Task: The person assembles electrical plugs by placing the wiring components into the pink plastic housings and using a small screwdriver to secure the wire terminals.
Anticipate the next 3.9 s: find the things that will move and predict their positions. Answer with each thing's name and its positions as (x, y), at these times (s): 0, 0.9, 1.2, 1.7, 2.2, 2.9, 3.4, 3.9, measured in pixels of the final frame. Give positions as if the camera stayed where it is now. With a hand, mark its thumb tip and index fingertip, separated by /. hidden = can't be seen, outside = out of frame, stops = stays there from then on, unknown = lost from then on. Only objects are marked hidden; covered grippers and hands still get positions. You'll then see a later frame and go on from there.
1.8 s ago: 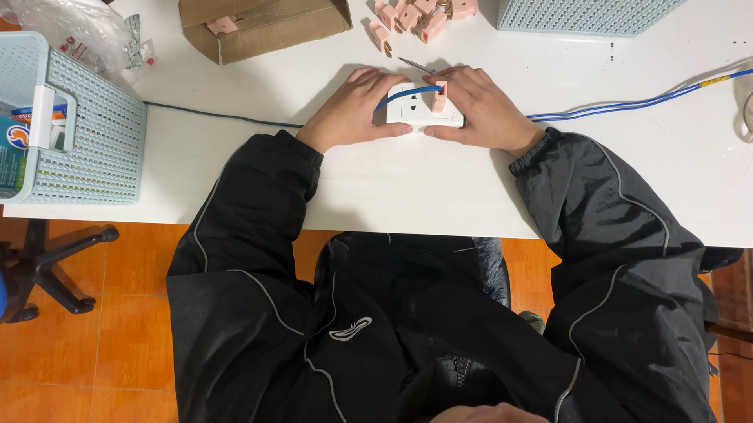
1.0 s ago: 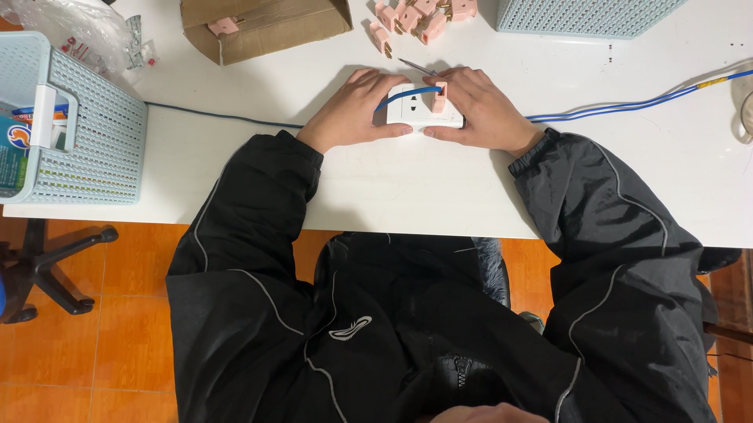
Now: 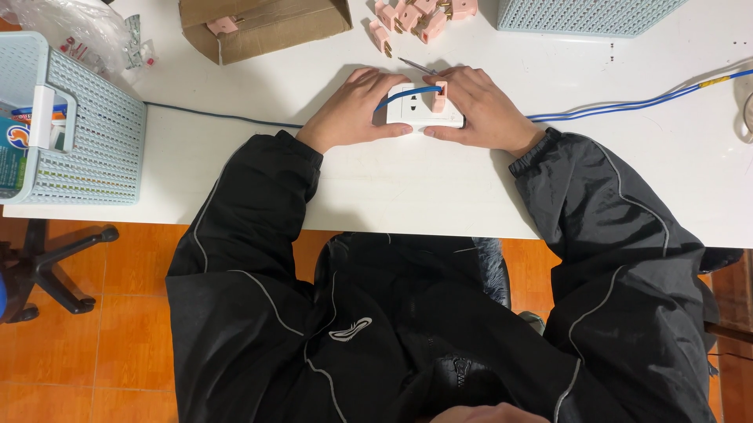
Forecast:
white socket box: (425, 107) (425, 107) (425, 107) (426, 105) (483, 32) stops
pink plug with blue cable: (440, 96) (441, 91) (443, 95) (412, 93) (385, 59) (394, 56) (389, 59) (410, 65)
small clear-handled screwdriver: (422, 68) (422, 68) (422, 68) (422, 68) (422, 68) (440, 68) (469, 61) (507, 52)
left hand: (409, 132)/(408, 85) (415, 123)/(408, 84) (417, 122)/(410, 86) (380, 96)/(377, 90) (348, 66)/(354, 70) (364, 68)/(368, 66) (356, 71)/(362, 68) (376, 77)/(378, 74)
right hand: (426, 133)/(426, 81) (433, 91)/(435, 104) (434, 102)/(434, 86) (417, 142)/(428, 71) (476, 68)/(506, 19) (440, 85)/(451, 59) unknown

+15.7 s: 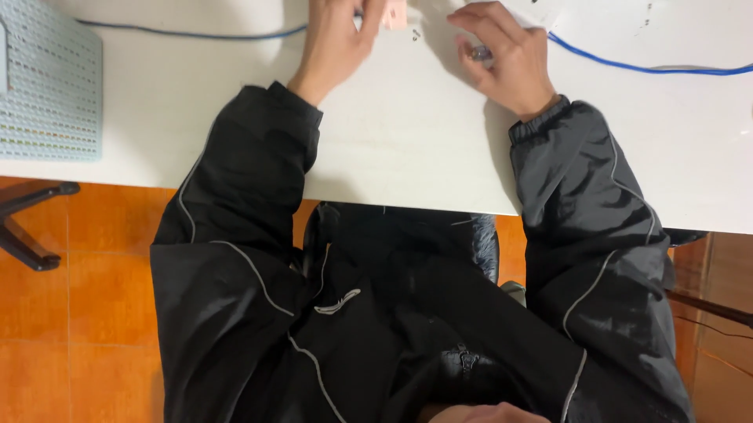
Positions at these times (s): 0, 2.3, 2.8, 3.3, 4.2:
pink plug with blue cable: (394, 14) (432, 91) (433, 92) (436, 87) (435, 86)
small clear-handled screwdriver: (481, 54) (495, 38) (513, 32) (498, 42) (471, 59)
left hand: outside/(370, 17) (435, 99)/(436, 80) (439, 103)/(436, 84) (444, 91)/(430, 83) (445, 91)/(428, 83)
right hand: (462, 49)/(450, 25) (471, 50)/(484, 33) (507, 13)/(518, 22) unknown

